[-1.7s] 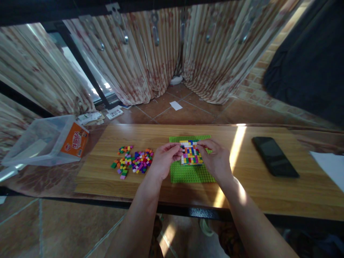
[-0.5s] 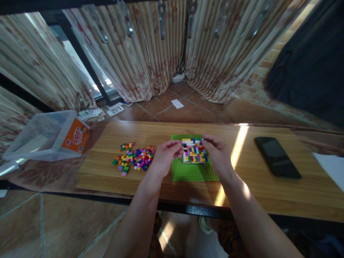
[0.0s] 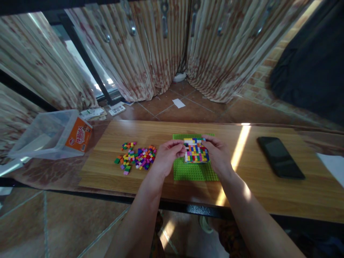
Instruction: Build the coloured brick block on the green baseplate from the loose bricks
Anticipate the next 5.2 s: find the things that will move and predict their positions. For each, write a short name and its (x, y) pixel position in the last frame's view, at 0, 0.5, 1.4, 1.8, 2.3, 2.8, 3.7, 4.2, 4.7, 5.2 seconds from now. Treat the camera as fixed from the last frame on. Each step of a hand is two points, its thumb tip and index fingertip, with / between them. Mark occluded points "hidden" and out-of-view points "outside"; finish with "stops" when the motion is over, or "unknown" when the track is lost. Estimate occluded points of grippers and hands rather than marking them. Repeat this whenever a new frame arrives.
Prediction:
left hand: (183, 146)/(185, 143) (185, 147)/(188, 143) (189, 149)/(192, 143) (191, 150)/(195, 145) (199, 155)/(199, 144) (202, 156)/(202, 144) (192, 144)/(197, 144) (188, 138)/(197, 141) (188, 143)/(190, 144) (201, 152)/(202, 146)
right hand: (202, 141)/(201, 137) (202, 142)/(199, 135) (197, 146)/(193, 145) (201, 143)/(199, 142) (202, 144)/(199, 140) (202, 143)/(200, 138) (204, 141)/(201, 137) (190, 149)/(185, 147) (211, 140)/(204, 138) (200, 143)/(194, 144)

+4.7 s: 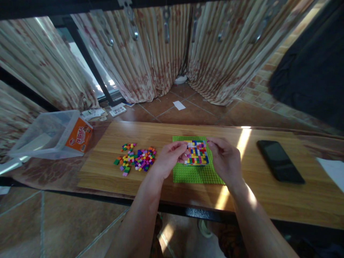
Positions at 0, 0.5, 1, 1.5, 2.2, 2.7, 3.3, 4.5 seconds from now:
left hand: (188, 145)/(190, 146) (201, 154)/(202, 149) (200, 153)/(202, 148) (202, 155)/(202, 147) (205, 158)/(203, 148) (204, 161)/(204, 149) (174, 169)/(172, 158) (129, 174)/(126, 175)
right hand: (211, 143)/(204, 140) (200, 146)/(194, 146) (199, 145)/(194, 145) (201, 143)/(199, 141) (200, 144)/(198, 141) (200, 145)/(198, 139) (199, 149)/(199, 141) (192, 165)/(195, 140)

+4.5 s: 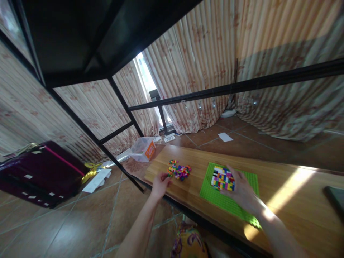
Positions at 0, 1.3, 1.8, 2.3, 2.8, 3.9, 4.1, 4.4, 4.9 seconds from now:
left hand: (172, 176)/(171, 176) (214, 185)/(211, 187) (203, 184)/(202, 185) (199, 188)/(199, 187) (199, 188)/(199, 187) (198, 187)/(199, 187) (198, 188)/(199, 187) (198, 187)/(199, 188) (197, 185)/(196, 186)
right hand: (222, 188)/(227, 166) (213, 184)/(211, 186) (226, 179)/(224, 178) (226, 173)/(226, 174) (227, 173)/(227, 173) (228, 171)/(227, 170) (228, 171)/(227, 170) (228, 172)/(226, 171) (221, 177)/(222, 170)

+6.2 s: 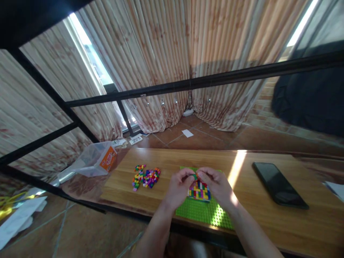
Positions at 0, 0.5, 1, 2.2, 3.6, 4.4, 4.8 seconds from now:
multicoloured brick block: (199, 189) (198, 188) (198, 188) (198, 188) (195, 189) (192, 189) (191, 190)
left hand: (195, 178)/(196, 178) (187, 181)/(192, 179) (191, 189)/(199, 182) (188, 182)/(192, 178) (189, 176)/(189, 175) (188, 174)/(186, 183) (187, 175)/(186, 182)
right hand: (198, 173)/(196, 177) (198, 176)/(197, 178) (197, 176)/(197, 178) (198, 175)/(196, 174) (191, 175)/(190, 174) (189, 180)/(185, 177) (189, 180)/(185, 177)

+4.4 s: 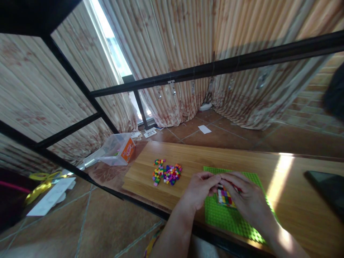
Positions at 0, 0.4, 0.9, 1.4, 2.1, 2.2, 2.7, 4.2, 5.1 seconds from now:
left hand: (224, 176)/(219, 185) (223, 176)/(218, 184) (219, 175)/(215, 182) (216, 179)/(218, 185) (217, 180)/(219, 186) (217, 180)/(219, 186) (216, 180)/(219, 185) (223, 178)/(222, 184) (222, 182)/(227, 183)
right hand: (223, 182)/(216, 177) (223, 182)/(216, 177) (233, 177)/(226, 172) (230, 181)/(220, 177) (230, 180)/(223, 172) (231, 180)/(224, 172) (228, 176)/(225, 171) (227, 179)/(222, 178) (227, 177)/(225, 174)

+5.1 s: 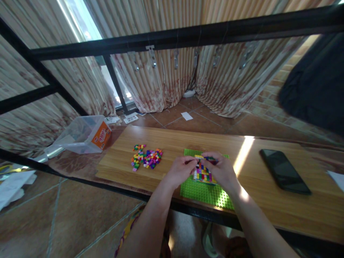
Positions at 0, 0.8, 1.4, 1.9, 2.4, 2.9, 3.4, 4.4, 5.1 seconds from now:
small green brick: hidden (185, 157) (190, 158) (197, 161) stops
left hand: (198, 163)/(202, 164) (185, 161)/(191, 155) (190, 160)/(193, 156) (194, 161)/(199, 160) (197, 162)/(200, 159) (197, 160)/(199, 157) (197, 160)/(195, 157) (147, 155)/(150, 153) (148, 154)/(149, 152)

